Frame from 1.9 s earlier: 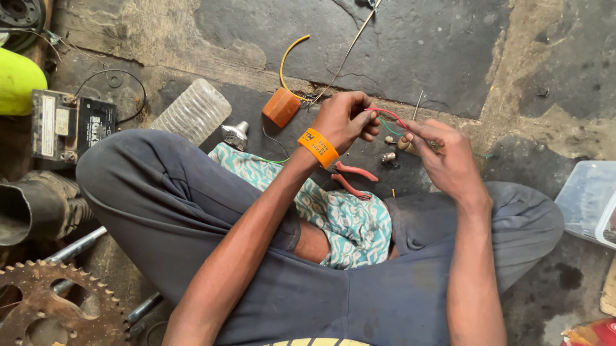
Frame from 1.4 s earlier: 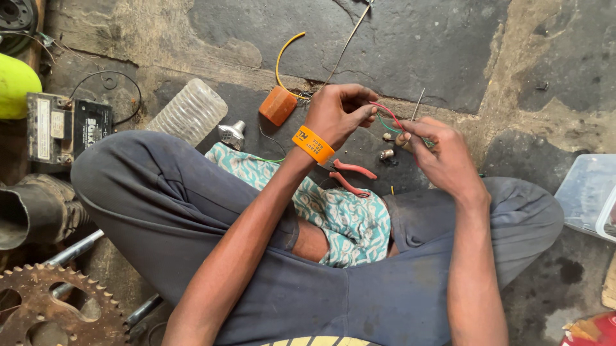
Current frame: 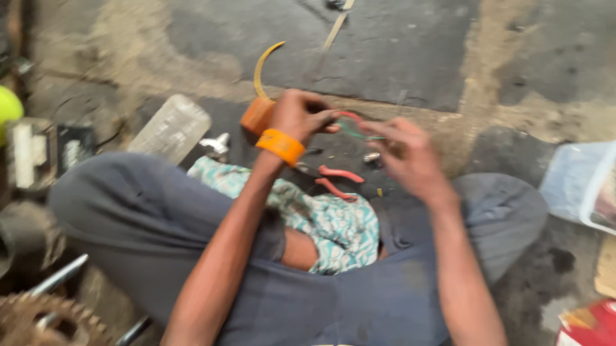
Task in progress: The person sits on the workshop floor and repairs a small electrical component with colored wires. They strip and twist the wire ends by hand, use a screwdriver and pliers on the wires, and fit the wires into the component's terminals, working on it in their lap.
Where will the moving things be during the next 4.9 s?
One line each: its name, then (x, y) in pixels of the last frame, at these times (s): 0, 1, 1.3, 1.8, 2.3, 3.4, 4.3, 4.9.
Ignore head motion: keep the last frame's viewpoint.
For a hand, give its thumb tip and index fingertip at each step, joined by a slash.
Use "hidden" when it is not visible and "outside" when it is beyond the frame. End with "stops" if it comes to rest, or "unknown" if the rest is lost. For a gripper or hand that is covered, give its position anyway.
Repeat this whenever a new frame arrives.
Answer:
red and green wire pair: (354, 123) (332, 128) (345, 128) (400, 96) (427, 89) (486, 133) (489, 134) (545, 142)
red-handled pliers: (327, 178) (327, 178) (327, 178) (327, 178) (327, 178) (340, 182) (328, 138) (320, 133)
left hand: (336, 113)/(336, 115) (318, 115)/(317, 110) (331, 117)/(332, 112) (246, 78)/(245, 73) (286, 130)/(285, 119) (326, 179)/(330, 170) (318, 136)/(322, 123) (334, 154)/(336, 147)
right hand: (371, 145)/(364, 124) (340, 146)/(339, 124) (348, 141)/(347, 124) (404, 111)/(406, 96) (432, 103)/(433, 91) (516, 100)/(514, 93) (523, 104)/(520, 94) outside

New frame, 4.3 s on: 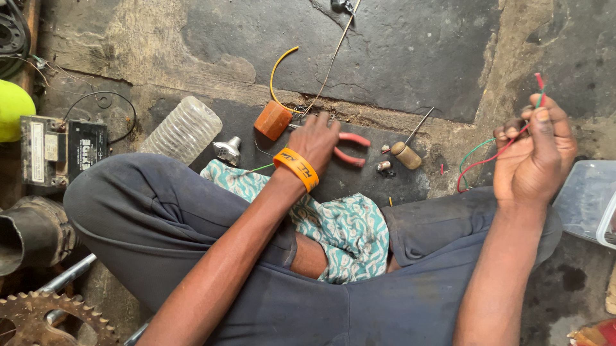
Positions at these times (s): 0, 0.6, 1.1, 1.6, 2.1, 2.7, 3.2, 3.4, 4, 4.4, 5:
red and green wire pair: (502, 146) (559, 156) (544, 163) (526, 172) (529, 170) (532, 164) (538, 163) (532, 167) (527, 159) (520, 151) (426, 130)
red-handled pliers: (339, 144) (327, 135) stops
teal and white patterned cloth: (332, 226) (332, 226) (332, 226) (335, 227) (331, 227) (332, 225) (319, 214) (310, 214) (334, 236) (330, 223) (330, 223)
left hand: (326, 140)/(331, 127) (343, 159)/(345, 152) (321, 184)/(324, 169) (320, 235)/(315, 231) (275, 193)/(267, 184) (272, 203)/(252, 191) (381, 211)/(365, 210) (380, 210)/(373, 205) (339, 209)/(340, 202) (348, 185)/(350, 176) (343, 166)/(345, 162)
right hand: (539, 117)/(535, 107) outside (580, 136)/(576, 130) (540, 140)/(537, 135) (542, 137)/(539, 133) (573, 137)/(568, 131) outside/(611, 136) (600, 143)/(597, 134) (603, 137)/(598, 127) (605, 134)/(600, 123) (432, 137)/(423, 127)

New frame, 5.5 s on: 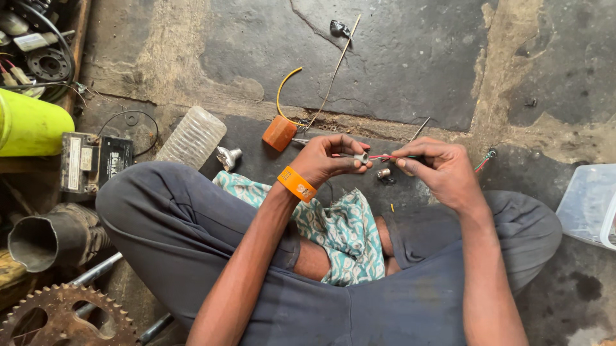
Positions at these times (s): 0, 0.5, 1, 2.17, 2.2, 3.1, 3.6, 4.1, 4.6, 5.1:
red and green wire pair: (395, 157) (392, 158) (388, 161) (392, 160) (392, 160) (389, 153) (453, 154) (450, 153) (453, 158) (450, 158)
right hand: (402, 165)/(395, 154) (398, 166)/(394, 156) (393, 169)/(391, 159) (387, 168)/(381, 147) (388, 166)/(381, 146) (391, 160)/(390, 147) (382, 166)/(381, 153) (379, 173)/(371, 160) (374, 172)/(377, 161) (370, 171)/(373, 161)

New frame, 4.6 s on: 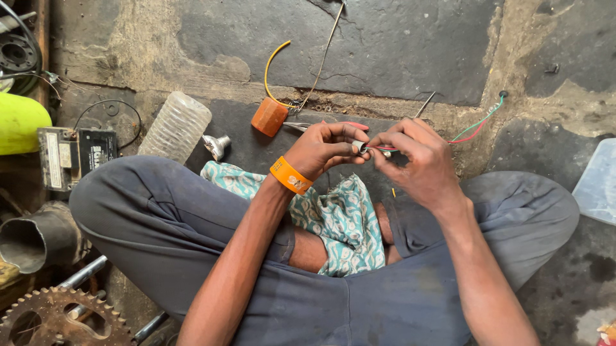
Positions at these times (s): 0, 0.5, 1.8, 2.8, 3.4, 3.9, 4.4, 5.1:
red and green wire pair: (460, 137) (457, 138) (410, 181) (359, 119) (369, 123) (313, 138) stops
small metal bulb socket: (359, 147) (356, 149) (367, 139) (387, 136) (411, 134) (393, 142) stops
left hand: (355, 148)/(365, 135) (350, 153)/(359, 143) (364, 142)/(367, 129) (326, 116)/(326, 115) (285, 107)/(281, 85) (380, 147)/(378, 142) (382, 149)/(379, 143) (387, 152)/(380, 140)
right hand: (374, 154)/(377, 143) (369, 153)/(372, 143) (381, 145)/(375, 137) (382, 141)/(385, 129) (411, 139)/(409, 124) (401, 154)/(397, 135) (415, 144)/(410, 131) (409, 150)/(407, 136)

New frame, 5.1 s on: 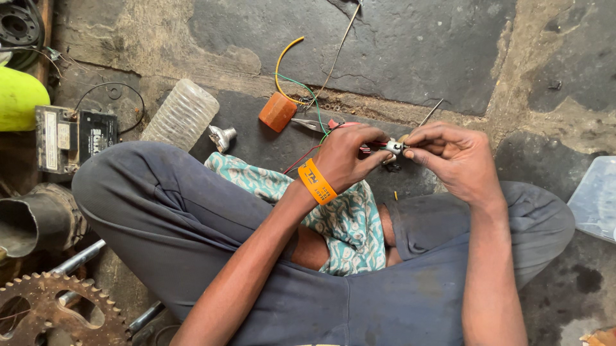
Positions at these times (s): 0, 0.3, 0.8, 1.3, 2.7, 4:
red and green wire pair: (321, 137) (322, 135) (324, 133) (329, 131) (317, 136) (328, 125)
small metal bulb socket: (395, 147) (393, 147) (393, 147) (398, 152) (401, 146) (414, 145)
left hand: (391, 155)/(385, 143) (390, 156)/(387, 142) (389, 156)/(390, 139) (392, 161)/(398, 143) (391, 152)/(387, 144) (400, 150)/(409, 146)
right hand: (411, 154)/(411, 140) (409, 156)/(411, 140) (406, 156)/(406, 145) (412, 158)/(411, 141) (407, 152)/(404, 139) (423, 159)/(422, 135)

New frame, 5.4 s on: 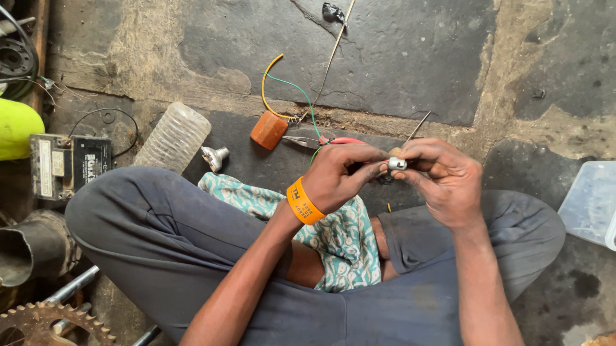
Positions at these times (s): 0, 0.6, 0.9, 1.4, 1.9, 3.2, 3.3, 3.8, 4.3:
red and green wire pair: (316, 130) (304, 128) (297, 137) (297, 153) (296, 160) (297, 155) (299, 156) (300, 152) (282, 133)
small metal bulb socket: (397, 164) (391, 155) (393, 150) (400, 144) (390, 148) (388, 143) (389, 147) (387, 147) (372, 139)
left hand: (383, 167)/(386, 161) (377, 161)/(379, 152) (380, 160)/(379, 147) (390, 159)/(387, 145) (380, 157)/(377, 157) (372, 157)/(374, 152) (375, 161)/(374, 155) (379, 160)/(375, 155) (363, 155)/(363, 142)
right hand: (400, 173)/(401, 154) (395, 167)/(401, 152) (394, 159)/(398, 146) (408, 152)/(406, 142) (399, 156)/(394, 148) (393, 157)/(392, 144) (390, 158)/(390, 147) (398, 156)/(391, 150) (471, 117)/(463, 115)

